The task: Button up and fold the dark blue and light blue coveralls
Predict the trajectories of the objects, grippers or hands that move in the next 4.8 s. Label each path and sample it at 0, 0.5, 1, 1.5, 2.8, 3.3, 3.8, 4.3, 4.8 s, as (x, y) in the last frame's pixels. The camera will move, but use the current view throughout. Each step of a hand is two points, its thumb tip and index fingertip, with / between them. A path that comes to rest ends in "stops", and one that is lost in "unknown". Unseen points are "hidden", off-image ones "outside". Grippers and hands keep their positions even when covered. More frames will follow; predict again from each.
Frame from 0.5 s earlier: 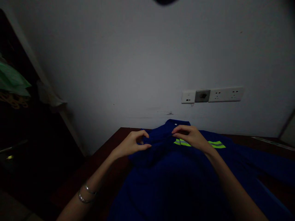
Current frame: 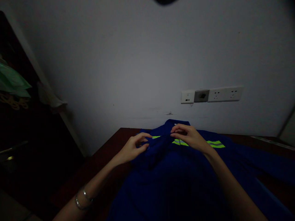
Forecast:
left hand: (149, 145)/(152, 139) (146, 144)/(149, 144) (147, 155)/(154, 148) (147, 155)/(147, 157) unknown
right hand: (172, 136)/(171, 134) (172, 138)/(169, 137) stops

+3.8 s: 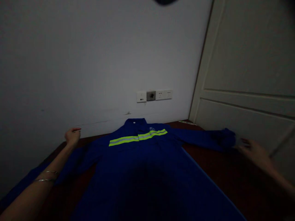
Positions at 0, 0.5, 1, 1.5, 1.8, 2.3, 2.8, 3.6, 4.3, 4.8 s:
left hand: (80, 132)/(81, 130) (134, 140)/(135, 140) (133, 142)/(136, 141) (164, 134)/(163, 115) (163, 137)/(163, 122) (158, 126)/(160, 122) (160, 128)/(160, 126) (160, 129)/(162, 124) (164, 131)/(162, 129) (166, 132)/(163, 124)
right hand: (239, 145)/(241, 139) (227, 142)/(234, 136) (221, 132)/(220, 124) (184, 125)/(179, 115) (179, 131)/(177, 130) (180, 152)/(172, 136) (185, 129)/(181, 127) (174, 147)/(176, 125) (188, 132)/(185, 128) (193, 133)/(194, 133)

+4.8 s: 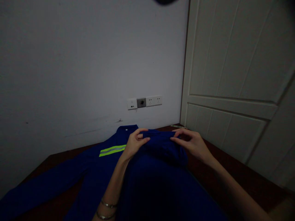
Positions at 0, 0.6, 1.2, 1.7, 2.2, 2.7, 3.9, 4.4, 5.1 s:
dark blue coverall with reflective stripe: (134, 174) (133, 174) (133, 175) (133, 175) (133, 176) (135, 178) (136, 167) (136, 166) (138, 158)
left hand: (150, 139)/(148, 131) (153, 137)/(153, 132) (153, 139)/(157, 134) (152, 141)/(153, 139) (152, 136)/(149, 132) (158, 124)/(158, 123) (175, 169)/(171, 151) (164, 137)/(165, 135) (163, 132)/(163, 129)
right hand: (173, 139)/(174, 139) (179, 134)/(178, 133) (183, 136)/(182, 135) (182, 137)/(180, 136) (181, 133)/(173, 128) (175, 132)/(171, 122) unknown

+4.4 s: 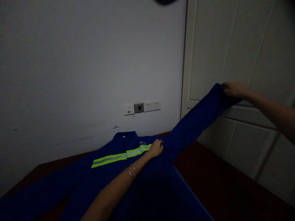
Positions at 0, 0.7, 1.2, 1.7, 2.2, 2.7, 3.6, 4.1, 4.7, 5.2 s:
dark blue coverall with reflective stripe: (131, 179) (133, 170) (132, 170) (130, 180) (117, 205) (118, 208) (125, 204) (127, 207) (125, 202) (119, 217)
left hand: (162, 146)/(164, 143) (162, 140)/(162, 136) (158, 136)/(158, 137) (143, 131)/(144, 131) (108, 148)/(111, 154) (81, 188)/(80, 204) (79, 198)/(78, 208) (80, 206)/(78, 214) outside/(69, 215) outside
right hand: (222, 89)/(221, 87) (217, 88)/(219, 85) (224, 95)/(221, 91) (186, 94)/(188, 93) (95, 149)/(95, 147) outside/(65, 209) (173, 162)/(167, 156) (172, 159)/(166, 154) (145, 161)/(146, 152) (153, 174)/(150, 164)

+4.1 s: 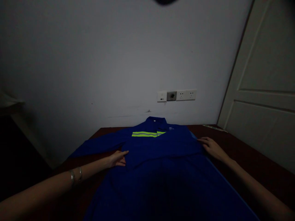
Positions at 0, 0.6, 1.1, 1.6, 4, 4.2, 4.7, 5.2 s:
dark blue coverall with reflective stripe: (158, 165) (156, 162) (154, 166) (152, 168) (153, 157) (153, 161) (156, 166) (156, 165)
left hand: (129, 152)/(128, 157) (126, 166)/(123, 155) (111, 185)/(99, 191) (103, 184)/(99, 188) (103, 114)/(95, 113) (131, 106)/(124, 102) (194, 165)/(193, 146) (129, 147)/(132, 137)
right hand: (202, 145)/(195, 140) (173, 141)/(174, 134) (181, 151)/(179, 144) (170, 165)/(165, 161) (154, 171)/(149, 161) (162, 150)/(160, 143) (189, 145)/(188, 144) (186, 143)/(188, 145)

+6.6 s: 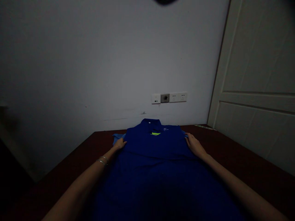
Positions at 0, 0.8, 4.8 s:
dark blue coverall with reflective stripe: (154, 167) (155, 166) (154, 146)
right hand: (186, 138)/(184, 135) (172, 151)/(169, 143) (182, 128)/(181, 128)

